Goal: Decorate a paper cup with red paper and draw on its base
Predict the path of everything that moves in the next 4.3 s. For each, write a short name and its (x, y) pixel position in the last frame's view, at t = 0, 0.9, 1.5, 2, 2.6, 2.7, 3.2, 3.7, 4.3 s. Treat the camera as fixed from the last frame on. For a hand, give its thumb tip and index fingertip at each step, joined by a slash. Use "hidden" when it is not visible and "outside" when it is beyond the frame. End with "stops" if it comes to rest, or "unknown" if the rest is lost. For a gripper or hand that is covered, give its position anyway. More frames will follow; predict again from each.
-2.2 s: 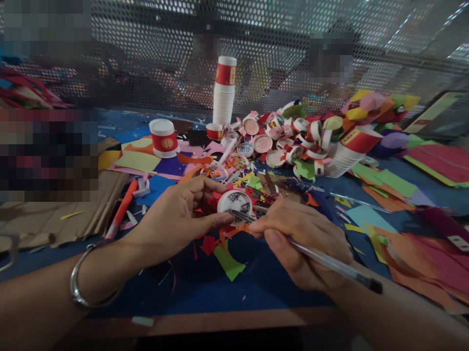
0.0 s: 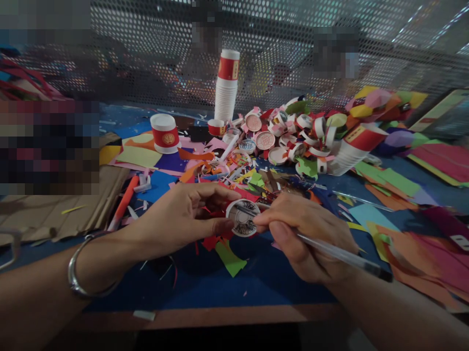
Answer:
red-trimmed paper cup with drawn base: (240, 215) (234, 215) (234, 225) (234, 222) (238, 228) (235, 222) (238, 230) stops
clear pen with black cap: (314, 244) (311, 247) (304, 250) (309, 253) (313, 255) (312, 254) (314, 256) stops
left hand: (241, 224)/(244, 203) (229, 210)/(239, 201) (230, 213)/(242, 207) (234, 225)/(245, 206) (236, 229)/(247, 210) (233, 223)/(245, 205) (237, 231)/(247, 212) (234, 226)/(244, 208) (237, 228)/(244, 209)
right hand: (273, 226)/(254, 224) (270, 229)/(252, 231) (265, 232)/(249, 233) (269, 233)/(252, 237) (272, 233)/(255, 238) (273, 233)/(257, 239) stops

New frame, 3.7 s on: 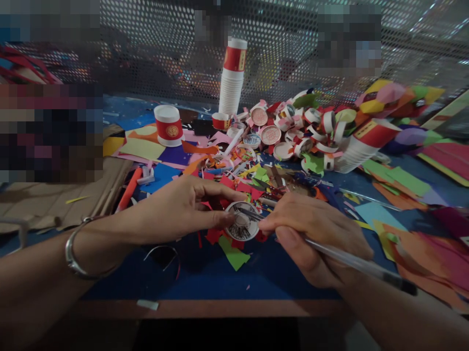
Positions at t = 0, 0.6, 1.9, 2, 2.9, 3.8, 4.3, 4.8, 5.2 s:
clear pen with black cap: (324, 250) (325, 250) (336, 245) (335, 245) (331, 250) (338, 250) (337, 247) (337, 246) (335, 249)
right hand: (280, 228)/(261, 230) (280, 229)/(263, 231) (289, 223)/(269, 223) (291, 223)/(270, 224) (286, 226)/(266, 228) (290, 225)/(270, 225) (291, 226)/(268, 225) (290, 223)/(269, 223) (287, 227)/(267, 226)

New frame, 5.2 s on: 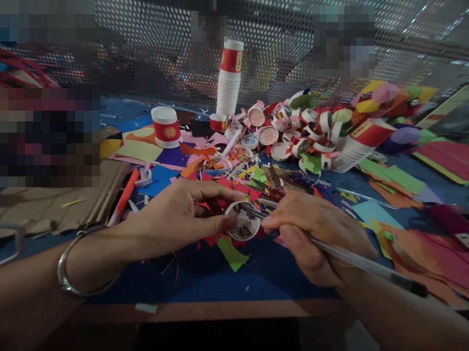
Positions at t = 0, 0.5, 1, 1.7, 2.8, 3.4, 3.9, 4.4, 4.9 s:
left hand: (241, 222)/(248, 201) (243, 225)/(249, 205) (242, 224)/(250, 205) (240, 220)/(249, 201) (243, 222)/(250, 207) (241, 222)/(251, 204) (247, 231)/(255, 209) (243, 217)/(250, 196) (243, 222)/(248, 199)
right hand: (284, 228)/(264, 227) (283, 227)/(264, 230) (282, 228)/(263, 232) (281, 230)/(266, 233) (278, 231)/(262, 237) (280, 231)/(262, 236) (279, 234)/(261, 238) (284, 227)/(265, 228) (290, 222)/(269, 224)

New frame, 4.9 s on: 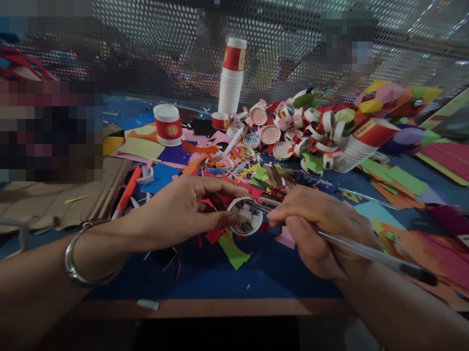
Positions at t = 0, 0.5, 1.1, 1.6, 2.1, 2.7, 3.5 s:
red-trimmed paper cup with drawn base: (243, 214) (243, 211) (243, 213) (244, 215) (240, 203) (238, 204) (242, 213)
clear pen with black cap: (340, 243) (335, 248) (337, 248) (334, 251) (349, 239) (331, 237) (334, 235)
left hand: (245, 220)/(250, 197) (243, 216)/(250, 195) (245, 218)/(250, 196) (244, 218)/(250, 199) (242, 207)/(244, 182) (246, 219)/(245, 196) (249, 229)/(251, 206)
right hand: (292, 220)/(272, 221) (290, 226)/(269, 228) (290, 226)/(269, 225) (285, 228)/(266, 230) (296, 217)/(280, 218) (285, 216)/(266, 218) (282, 216)/(264, 218)

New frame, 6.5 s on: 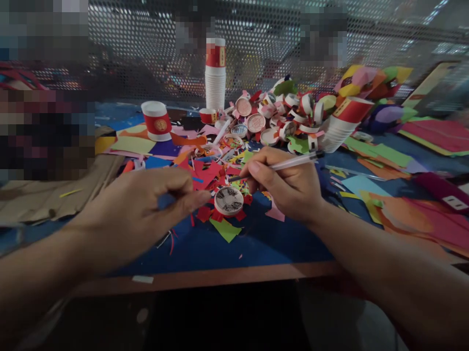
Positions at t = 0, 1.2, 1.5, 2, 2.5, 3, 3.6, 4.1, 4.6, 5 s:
clear pen with black cap: (278, 167) (268, 172) (270, 172) (273, 177) (266, 177) (271, 180) (268, 176) (267, 180) stops
left hand: (206, 199)/(178, 223) (230, 213)/(225, 184) (229, 213)/(224, 185) (231, 213)/(224, 186) (231, 212)/(225, 187) (233, 213)/(225, 187) (231, 213)/(225, 188) (236, 210)/(227, 189) stops
right hand: (251, 165)/(243, 181) (243, 173)/(239, 189) (244, 174)/(239, 188) (243, 179)/(243, 199) (239, 179)/(236, 196) (241, 181)/(243, 202) (241, 176)/(240, 196) (238, 183)/(239, 202) (235, 181)/(234, 199) (236, 182)/(233, 199)

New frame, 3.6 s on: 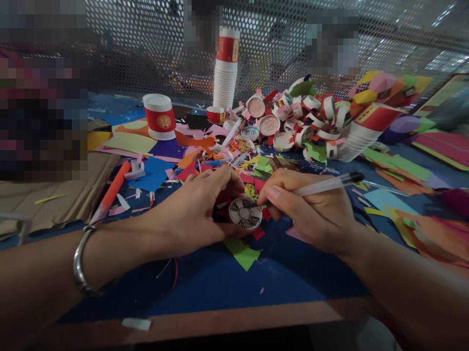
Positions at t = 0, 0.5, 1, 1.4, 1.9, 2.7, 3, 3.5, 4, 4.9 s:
clear pen with black cap: (306, 191) (305, 196) (299, 195) (300, 196) (301, 197) (299, 196) (296, 195) (297, 196) (297, 194) (303, 197)
right hand: (269, 188)/(265, 212) (266, 197)/(264, 221) (262, 194)/(258, 217) (262, 195)/(256, 216) (262, 195)/(256, 215) (261, 194)/(256, 214) (260, 193)/(254, 210) (260, 193)/(258, 215) (261, 191)/(259, 212) (266, 192)/(272, 211)

